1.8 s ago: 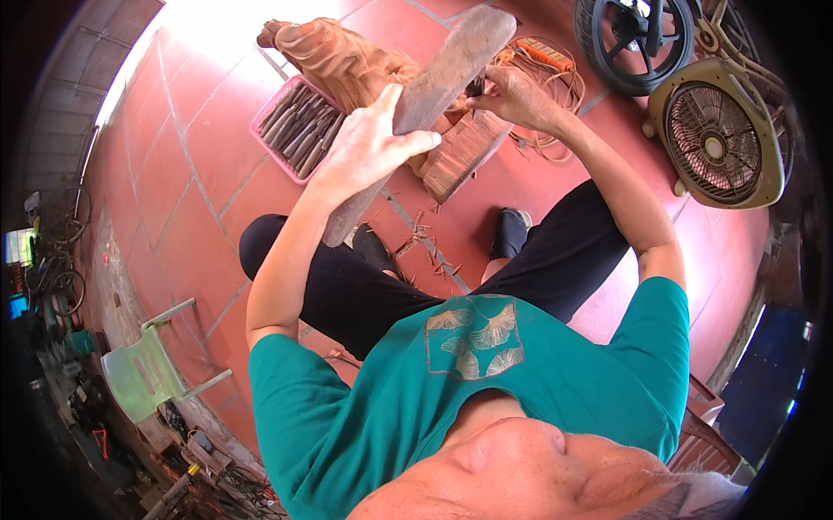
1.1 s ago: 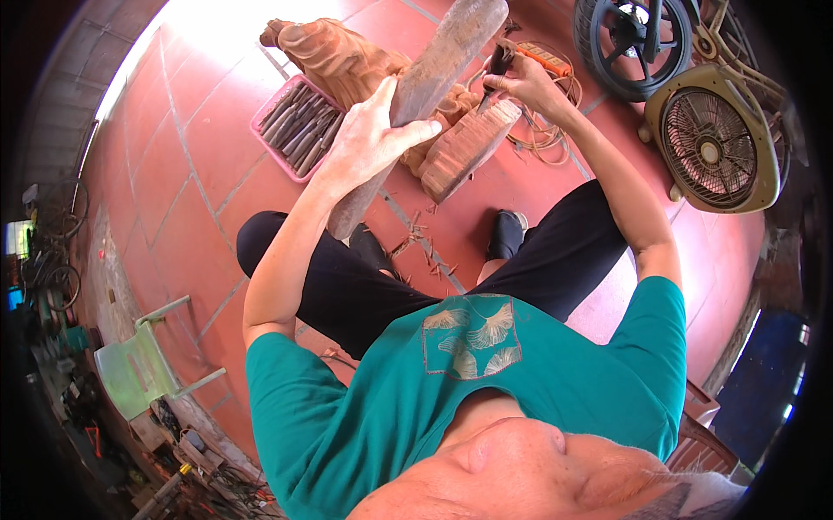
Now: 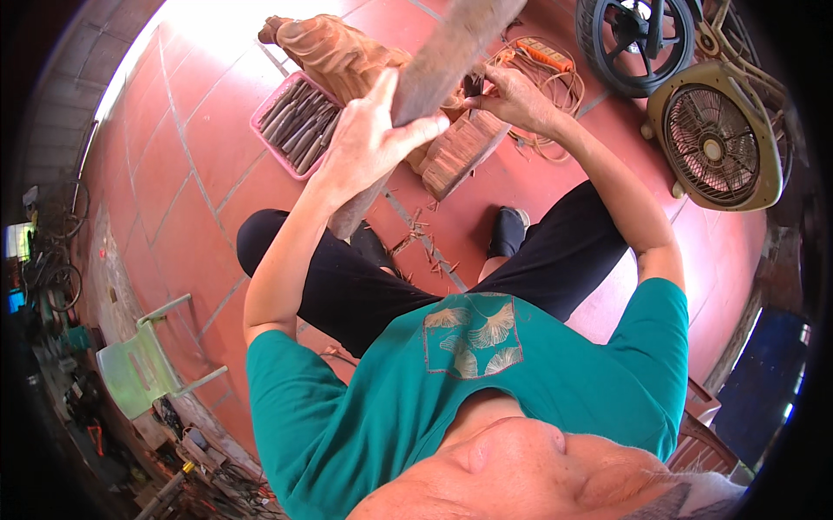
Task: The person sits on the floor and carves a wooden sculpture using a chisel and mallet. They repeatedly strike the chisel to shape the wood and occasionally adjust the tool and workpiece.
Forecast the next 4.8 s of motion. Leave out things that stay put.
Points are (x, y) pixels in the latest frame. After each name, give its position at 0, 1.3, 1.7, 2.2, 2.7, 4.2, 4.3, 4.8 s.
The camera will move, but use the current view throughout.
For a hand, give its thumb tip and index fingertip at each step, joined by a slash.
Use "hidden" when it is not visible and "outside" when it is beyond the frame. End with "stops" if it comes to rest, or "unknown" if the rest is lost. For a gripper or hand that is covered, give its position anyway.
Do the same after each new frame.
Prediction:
long wooden mallet: (416, 94) (404, 92) (380, 83) (411, 99) (405, 105) (414, 113) (409, 106) (405, 90)
dark metal chisel: (472, 87) (463, 89) (465, 90) (465, 93) (486, 69) (473, 92) (484, 73) (480, 75)
left hand: (442, 124)/(407, 84) (431, 119)/(398, 82) (423, 105)/(384, 65) (435, 130)/(396, 91) (423, 131)/(387, 104) (437, 143)/(390, 105) (429, 129)/(390, 93) (434, 117)/(397, 84)
right hand: (462, 103)/(463, 81) (456, 106)/(450, 79) (457, 107)/(453, 81) (459, 108)/(451, 83) (470, 83)/(473, 70) (464, 103)/(464, 80) (471, 88)/(472, 74) (469, 93)/(468, 73)

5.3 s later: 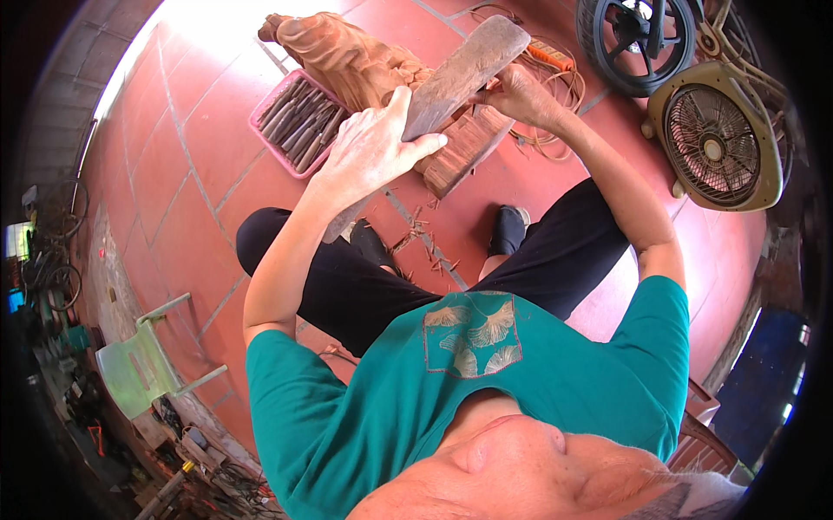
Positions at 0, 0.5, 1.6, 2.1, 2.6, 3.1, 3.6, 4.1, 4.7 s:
long wooden mallet: (427, 112) (418, 105) (405, 82) (407, 77) (406, 91) (373, 114) (395, 121) (400, 129) (376, 123)
dark metal chisel: (479, 97) (476, 82) (479, 73) (480, 72) (497, 62) (465, 86) (468, 86) (486, 68) (456, 99)
left hand: (440, 138)/(401, 110) (442, 129)/(397, 103) (444, 104)/(406, 68) (441, 99)/(399, 73) (427, 118)/(393, 90) (407, 139)/(380, 120) (430, 154)/(391, 120) (424, 156)/(397, 132) (411, 149)/(379, 123)
right hand: (468, 97)/(466, 76) (471, 96)/(468, 78) (469, 91)/(468, 72) (469, 90)/(468, 69) (481, 72)/(481, 63) (461, 100)/(458, 80) (461, 101)/(453, 73) (471, 82)/(475, 69) (451, 117)/(447, 89)

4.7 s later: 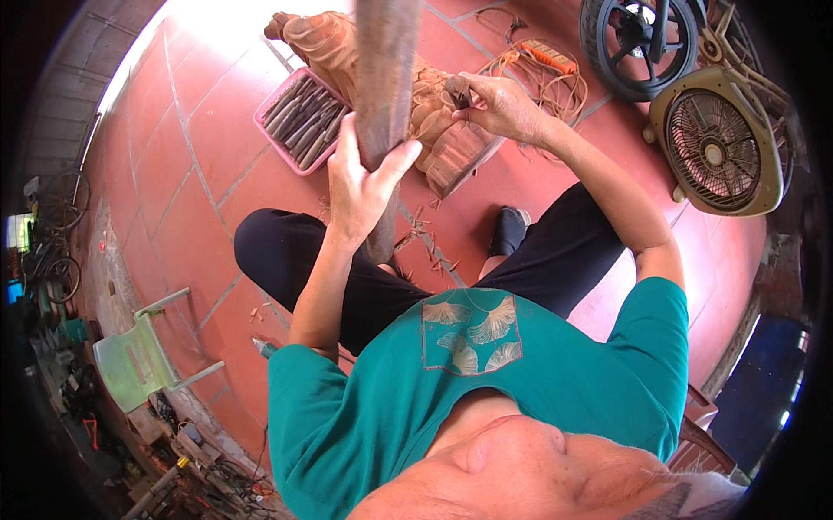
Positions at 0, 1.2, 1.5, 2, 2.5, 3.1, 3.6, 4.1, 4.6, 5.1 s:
long wooden mallet: (381, 117) (394, 145) (385, 148) (387, 146) (408, 140) (402, 133) (397, 130) (403, 137) (400, 136) (376, 119)
dark metal chisel: (461, 97) (486, 73) (468, 87) (467, 92) (464, 101) (469, 79) (456, 97) stops
left hand: (416, 143)/(385, 117) (422, 169)/(401, 149) (411, 171)/(392, 153) (412, 169)/(394, 151) (429, 169)/(398, 133) (422, 156)/(402, 125) (420, 155)/(401, 118) (426, 161)/(398, 125) (424, 162)/(394, 126) (408, 152)/(377, 114)
right hand: (456, 115)/(452, 88) (469, 91)/(471, 76) (459, 106)/(457, 90) (457, 112)/(455, 96) (449, 117)/(456, 102) (456, 99)/(463, 83) (449, 116)/(449, 93) (450, 120)/(438, 88) (447, 121)/(444, 97) (446, 125)/(438, 90)

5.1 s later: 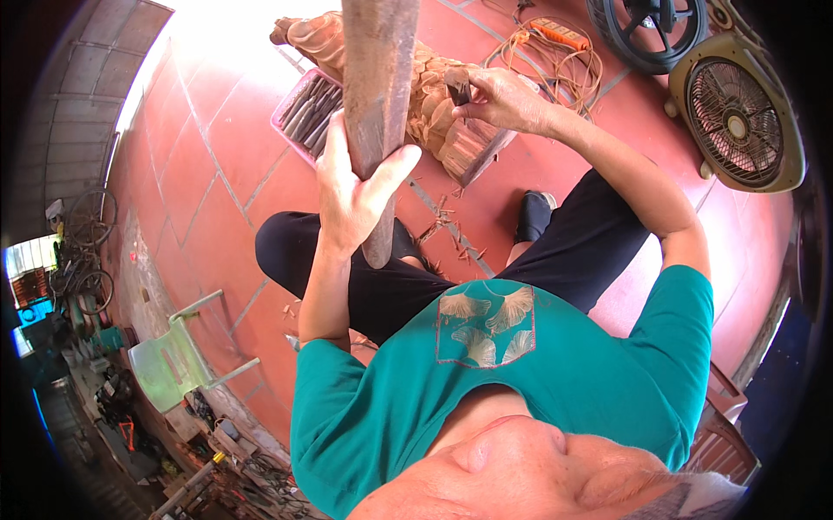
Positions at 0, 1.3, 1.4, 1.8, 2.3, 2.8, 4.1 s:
long wooden mallet: (375, 117) (396, 129) (395, 128) (373, 118) (367, 120) (394, 131) (369, 125)
left hand: (409, 147)/(376, 112) (423, 152)/(388, 120) (424, 152)/(389, 120) (407, 147)/(376, 116) (414, 154)/(378, 120) (422, 154)/(390, 123) (415, 157)/(378, 123)
right hand: (455, 113)/(442, 80) (454, 105)/(452, 80) (453, 108)/(447, 76) (449, 118)/(432, 81) (449, 119)/(437, 89) (456, 103)/(454, 78) (448, 126)/(439, 98)

